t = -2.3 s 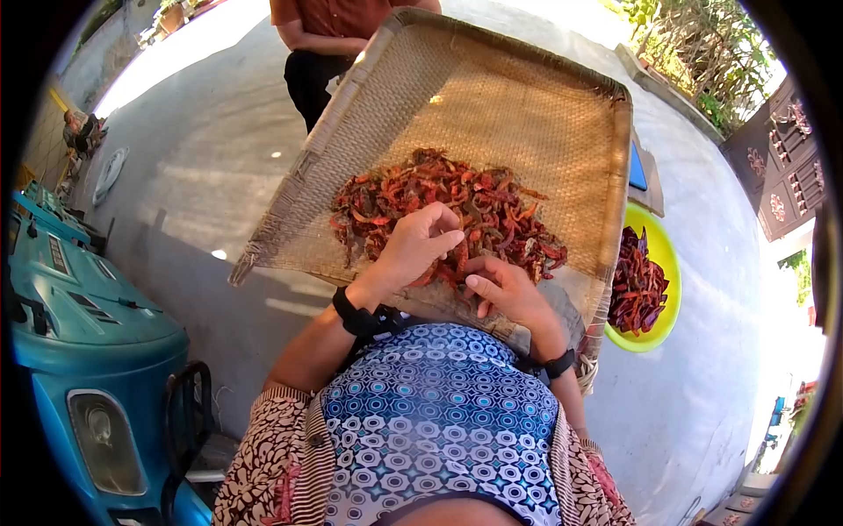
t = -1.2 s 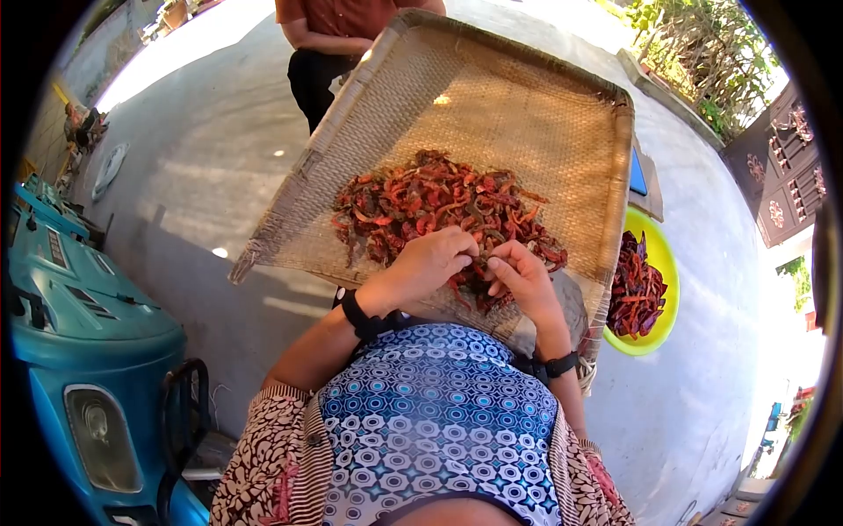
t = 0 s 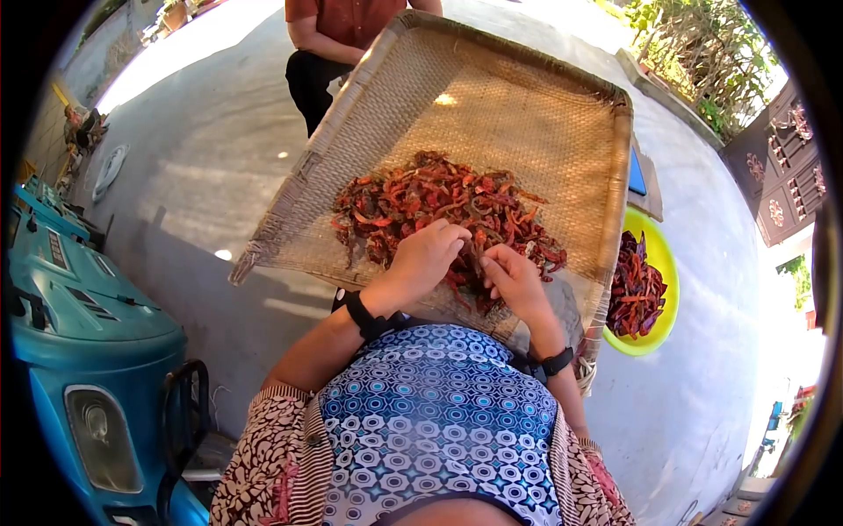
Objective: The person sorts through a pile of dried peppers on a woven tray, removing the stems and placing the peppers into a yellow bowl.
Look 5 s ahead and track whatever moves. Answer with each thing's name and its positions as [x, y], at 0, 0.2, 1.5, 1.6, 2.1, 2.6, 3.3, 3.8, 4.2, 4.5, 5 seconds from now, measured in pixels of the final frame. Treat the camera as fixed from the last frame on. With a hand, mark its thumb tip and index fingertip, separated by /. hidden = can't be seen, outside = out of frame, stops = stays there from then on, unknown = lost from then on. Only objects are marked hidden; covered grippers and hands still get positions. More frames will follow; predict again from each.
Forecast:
dried red pepper: [476, 254] [478, 252] [473, 243] [474, 243] [535, 244] [543, 255] [560, 232] hidden hidden hidden hidden
dried red pepper: hidden hidden hidden hidden hidden hidden hidden hidden [462, 242] [480, 238] hidden
left hand: [460, 243]/[463, 237] [463, 242]/[466, 235] [449, 237]/[441, 237] [449, 234]/[439, 237] [438, 242]/[431, 234] [438, 262]/[435, 248] [447, 257]/[450, 245] [457, 231]/[460, 219] [457, 225]/[459, 216] [453, 231]/[451, 226] [433, 298]/[423, 289]
right hand: [484, 257]/[481, 261] [488, 259]/[483, 267] [491, 256]/[487, 247] [494, 254]/[488, 251] [543, 239]/[529, 243] [556, 250]/[545, 243] [558, 244]/[550, 254] [496, 260]/[493, 252] [471, 256]/[465, 257] [486, 254]/[479, 259] [575, 247]/[563, 241]

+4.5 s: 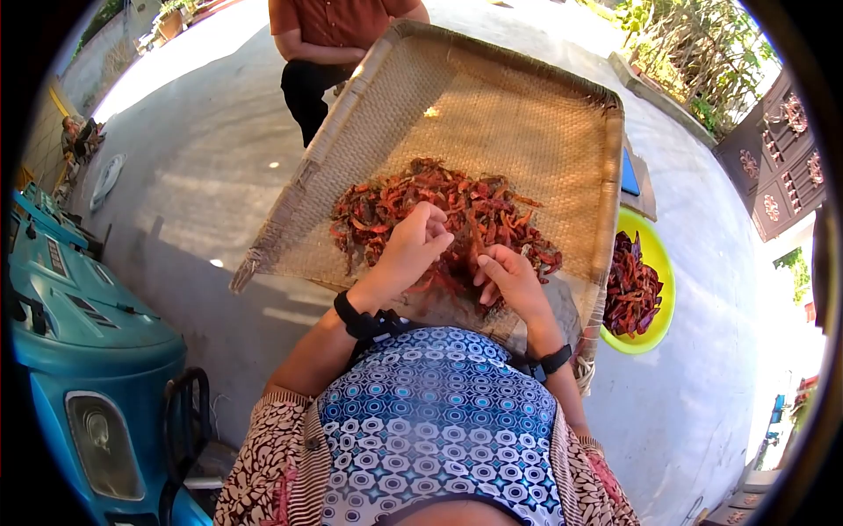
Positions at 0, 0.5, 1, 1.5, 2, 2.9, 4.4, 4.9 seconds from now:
dried red pepper: hidden hidden hidden hidden [467, 268] [480, 277] [480, 254] hidden
left hand: [450, 236]/[447, 231] [431, 302]/[421, 294] [442, 272]/[444, 260] [448, 262]/[445, 253] [461, 270]/[458, 261] [463, 275]/[464, 264] [472, 253]/[470, 240] [437, 242]/[436, 234]
right hand: [482, 257]/[475, 262] [569, 248]/[558, 243] [496, 275]/[489, 278] [592, 257]/[580, 249] [480, 273]/[479, 277] [505, 273]/[500, 281] [489, 262]/[487, 257] [620, 263]/[607, 254]

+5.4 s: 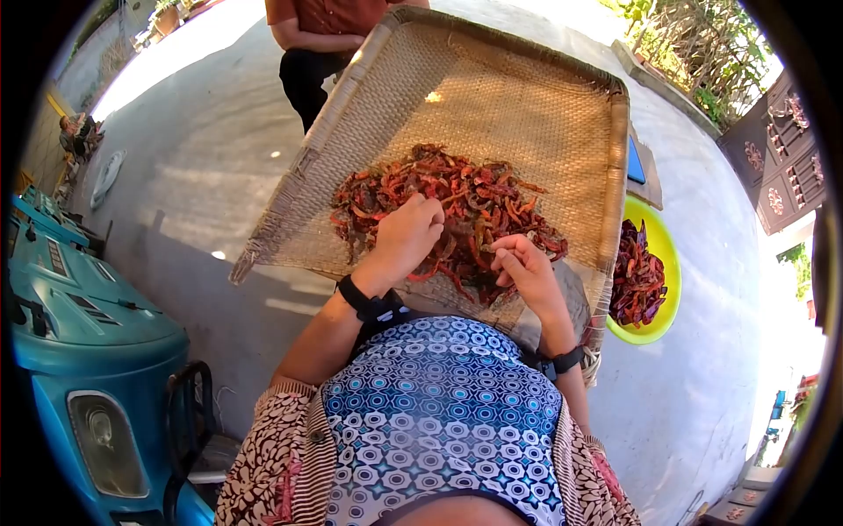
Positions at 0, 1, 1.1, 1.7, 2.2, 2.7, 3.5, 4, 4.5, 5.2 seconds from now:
dried red pepper: hidden hidden hidden [526, 246] [552, 271] hidden hidden hidden hidden hidden
left hand: [438, 226]/[435, 221] [446, 237]/[441, 231] [451, 239]/[447, 233] [438, 255]/[427, 247] [440, 256]/[431, 251] [456, 231]/[451, 230] [466, 257]/[466, 246] [472, 267]/[473, 256] [457, 263]/[457, 254] [450, 230]/[440, 227]
right hand: [501, 250]/[494, 248] [558, 237]/[551, 229] [510, 244]/[505, 232] [529, 246]/[517, 245] [561, 241]/[547, 234] [482, 256]/[478, 264] [504, 253]/[499, 245] [491, 263]/[490, 261] [602, 245]/[591, 235] [526, 251]/[515, 259]

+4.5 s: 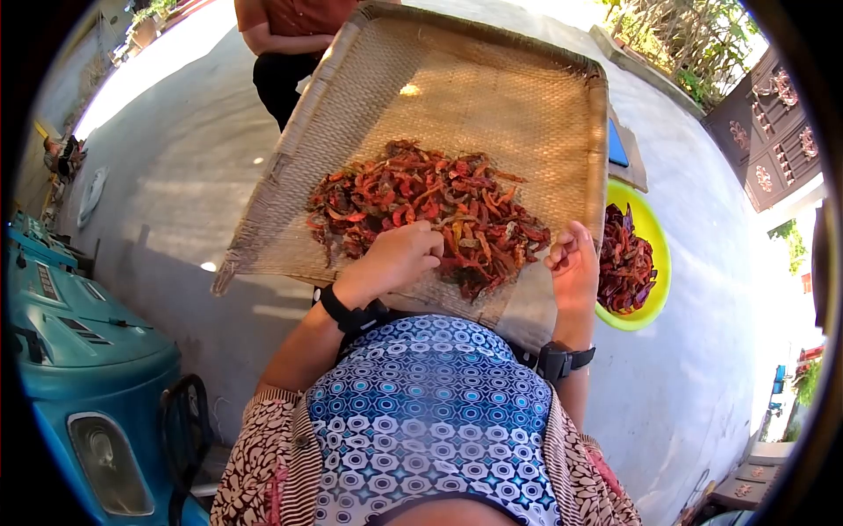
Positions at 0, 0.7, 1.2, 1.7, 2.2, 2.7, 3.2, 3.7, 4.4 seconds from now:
dried red pepper: hidden hidden hidden [445, 234] [621, 220] hidden hidden hidden hidden
dried red pepper: hidden hidden hidden hidden hidden [436, 220] [517, 218] hidden hidden
left hand: [434, 260]/[434, 251] [425, 227]/[414, 224] [394, 215]/[389, 207] [441, 227]/[437, 220] [407, 226]/[412, 213] [438, 228]/[434, 213] [407, 206]/[405, 190] [367, 205]/[366, 199] [407, 225]/[409, 217]
right hand: [584, 233]/[572, 223] [505, 243]/[494, 252] [548, 230]/[537, 224] [444, 253]/[445, 255] [625, 227]/[608, 217] [484, 232]/[476, 230] [536, 224]/[524, 231] [554, 228]/[540, 224] [496, 234]/[487, 240]

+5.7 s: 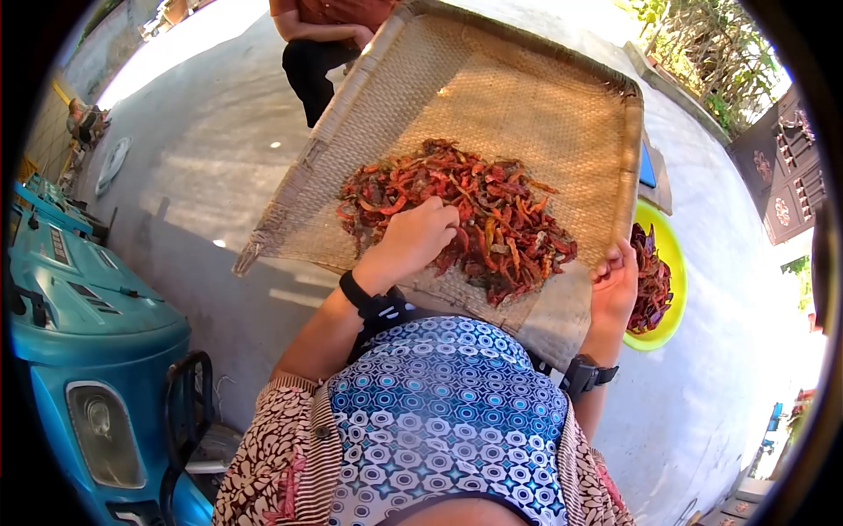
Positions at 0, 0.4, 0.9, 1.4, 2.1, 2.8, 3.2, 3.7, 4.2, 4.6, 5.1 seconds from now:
dried red pepper: hidden [478, 237] [524, 241] hidden hidden hidden hidden hidden hidden hidden hidden
dried red pepper: hidden hidden hidden hidden [471, 256] [603, 218] hidden hidden hidden hidden hidden
dried red pepper: hidden hidden hidden hidden hidden hidden [485, 255] [528, 239] hidden hidden hidden
dried red pepper: hidden hidden hidden hidden hidden hidden hidden hidden hidden [467, 236] [497, 242]
left hand: [452, 235]/[450, 226] [476, 233]/[476, 237] [461, 234]/[458, 224] [456, 245]/[452, 237] [456, 234]/[454, 226] [454, 265]/[457, 254] [462, 255]/[462, 248] [444, 228]/[437, 223] [432, 246]/[427, 230] [444, 238]/[448, 229] [465, 244]/[470, 235]
right hand: [633, 252]/[620, 239] [485, 251]/[480, 256] [527, 239]/[515, 247] [555, 240]/[543, 232] [496, 249]/[495, 242] [618, 242]/[606, 244] [528, 250]/[516, 253] [554, 238]/[538, 236] [606, 249]/[591, 236] [486, 255]/[485, 242] [522, 243]/[513, 251]

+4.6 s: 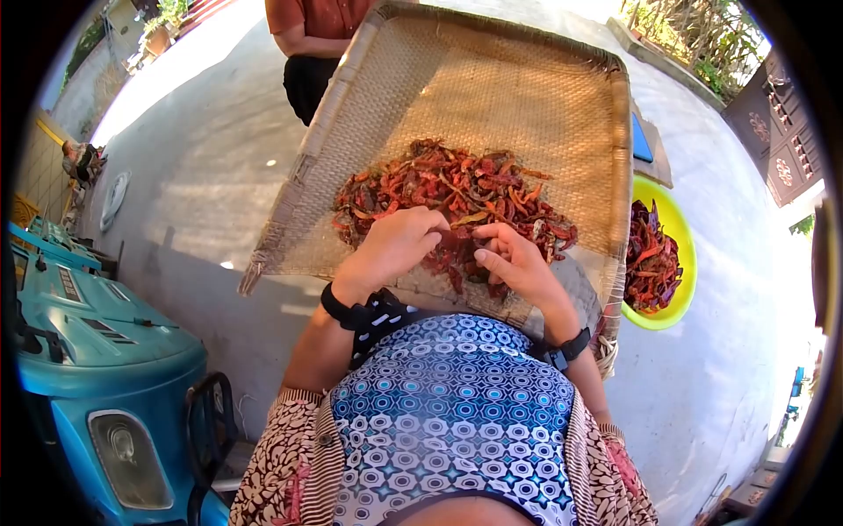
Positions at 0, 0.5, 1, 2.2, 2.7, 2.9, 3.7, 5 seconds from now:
dried red pepper: [460, 234] [490, 237] hidden hidden hidden hidden hidden hidden
left hand: [436, 238]/[440, 229] [457, 243]/[462, 233] [461, 265]/[457, 258] [421, 213]/[424, 205] [438, 237]/[438, 225] [457, 240]/[454, 227] [433, 193]/[425, 188] [472, 238]/[469, 239]
right hand: [480, 251]/[479, 238] [516, 235]/[509, 244] [559, 238]/[543, 242] [526, 233]/[517, 232] [503, 243]/[496, 242] [493, 242]/[489, 241] [620, 224]/[600, 216] [488, 248]/[487, 257]

